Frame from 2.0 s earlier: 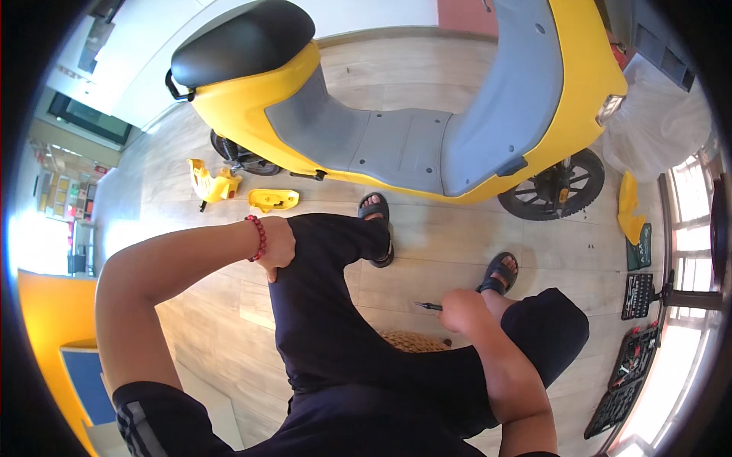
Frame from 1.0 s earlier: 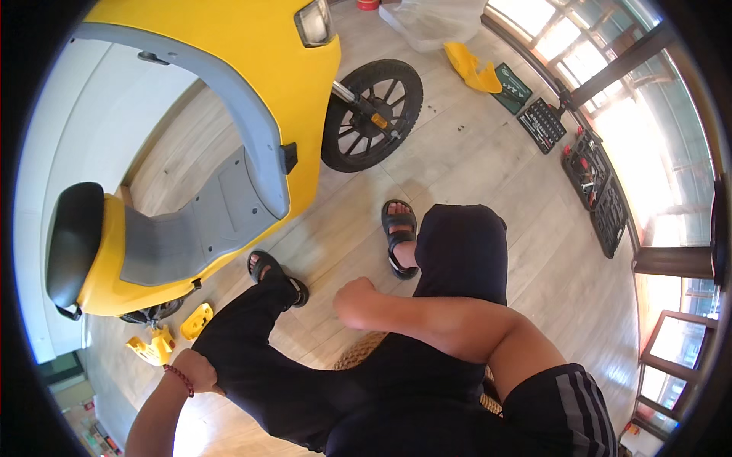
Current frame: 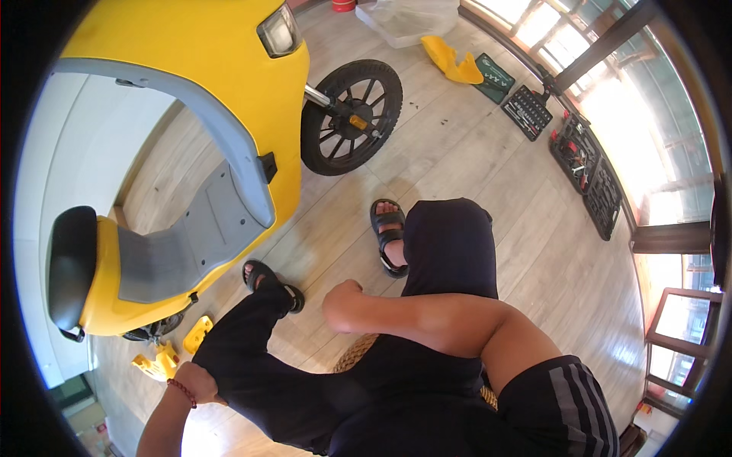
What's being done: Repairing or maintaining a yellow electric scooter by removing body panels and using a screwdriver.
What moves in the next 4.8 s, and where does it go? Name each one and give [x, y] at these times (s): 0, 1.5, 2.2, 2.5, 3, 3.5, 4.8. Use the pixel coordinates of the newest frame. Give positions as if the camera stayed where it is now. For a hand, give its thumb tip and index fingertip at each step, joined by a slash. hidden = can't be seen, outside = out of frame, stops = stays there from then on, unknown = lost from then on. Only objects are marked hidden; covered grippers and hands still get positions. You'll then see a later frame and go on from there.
right hand: [348, 323]/[342, 313] [353, 318]/[349, 313] [359, 319]/[354, 312] [360, 319]/[355, 312] [361, 318]/[356, 312] [359, 316]/[356, 312] [345, 320]/[344, 315]

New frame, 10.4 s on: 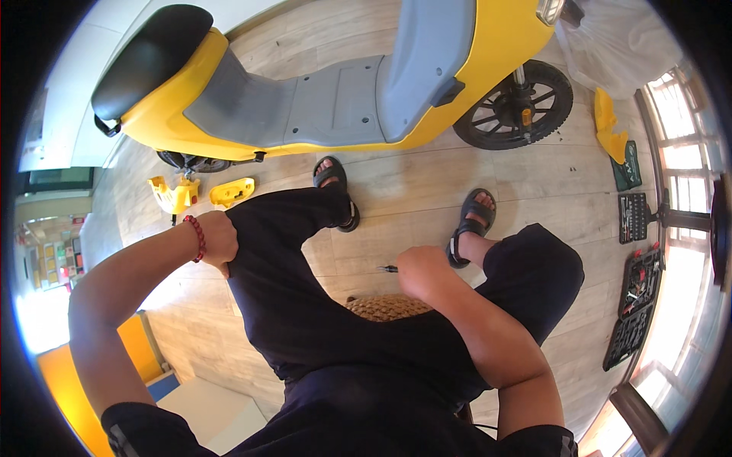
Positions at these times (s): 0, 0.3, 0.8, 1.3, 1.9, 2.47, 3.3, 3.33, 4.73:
right hand: [413, 281]/[413, 276] [416, 281]/[415, 276] [410, 277]/[419, 274] [408, 278]/[422, 275] [410, 279]/[423, 276] [417, 279]/[419, 276] [404, 277]/[402, 272] [404, 277]/[402, 272] [399, 281]/[398, 269]

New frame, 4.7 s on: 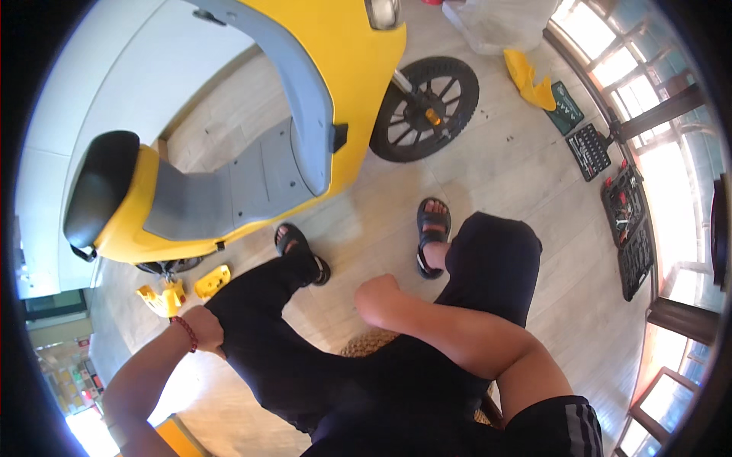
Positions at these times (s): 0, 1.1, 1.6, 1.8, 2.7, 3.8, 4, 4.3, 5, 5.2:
left hand: [225, 358]/[205, 340] [229, 356]/[219, 336] [230, 355]/[220, 335] [230, 355]/[220, 335] [227, 359]/[213, 341] [229, 361]/[209, 340] [226, 358]/[209, 338] [230, 358]/[215, 339] stops
right hand: [372, 313]/[369, 303] [378, 303]/[375, 297] [378, 302]/[374, 294] [379, 306]/[375, 296] [378, 305]/[374, 300] [378, 312]/[373, 302] [380, 308]/[377, 300] [384, 303]/[385, 299] [388, 299]/[388, 295] [390, 300]/[389, 296]

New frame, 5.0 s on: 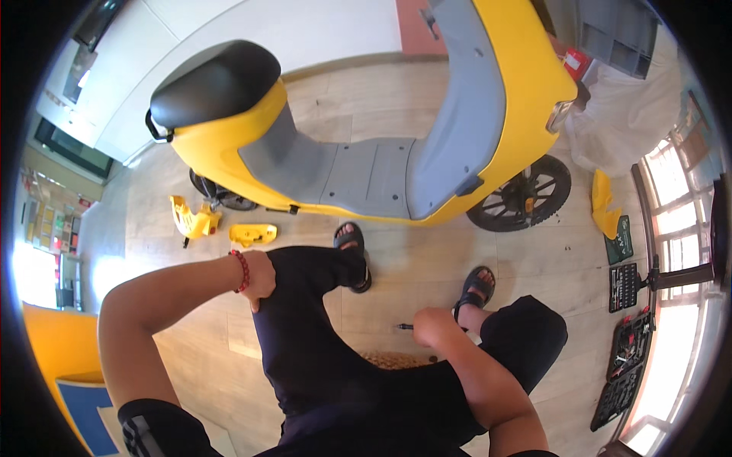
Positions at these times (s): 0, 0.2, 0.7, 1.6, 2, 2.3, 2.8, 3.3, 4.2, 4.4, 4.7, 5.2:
black-handled screwdriver: [407, 327] [408, 326] [405, 324] [406, 323] [405, 324] [405, 324] [406, 324] [406, 325] [410, 325] [415, 322] [424, 313] [552, 269]
left hand: [255, 309]/[253, 289] [258, 310]/[253, 289] [257, 308]/[256, 288] [257, 308]/[256, 287] [256, 308]/[255, 288] [257, 308]/[255, 287] [259, 311]/[254, 288] [256, 309]/[252, 287] [260, 309]/[256, 286] [260, 308]/[259, 287] [266, 306]/[266, 284] [280, 295]/[277, 296]

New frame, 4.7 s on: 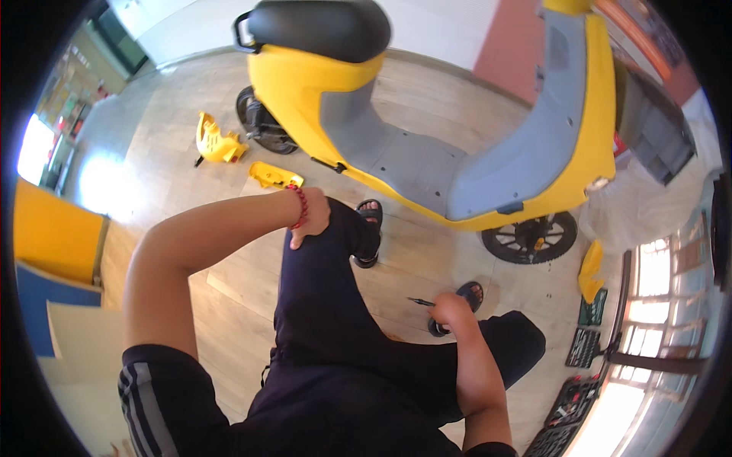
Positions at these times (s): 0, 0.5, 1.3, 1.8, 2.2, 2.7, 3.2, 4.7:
black-handled screwdriver: [424, 303] [551, 295] [436, 229] [400, 237] [404, 223] [264, 220] [301, 193] [148, 191]
left hand: [295, 247]/[301, 226] [310, 241]/[303, 242] [256, 271]/[253, 268] [240, 276]/[243, 264] [240, 269]/[245, 264] [184, 312]/[197, 324] [143, 326]/[151, 327] [88, 203]/[91, 207]
right hand: [432, 311]/[440, 311] [542, 299]/[540, 303] [437, 241]/[445, 241] [404, 250]/[410, 248] [407, 235]/[414, 233] [263, 226]/[283, 227] [296, 196]/[313, 200] [143, 196]/[145, 206]

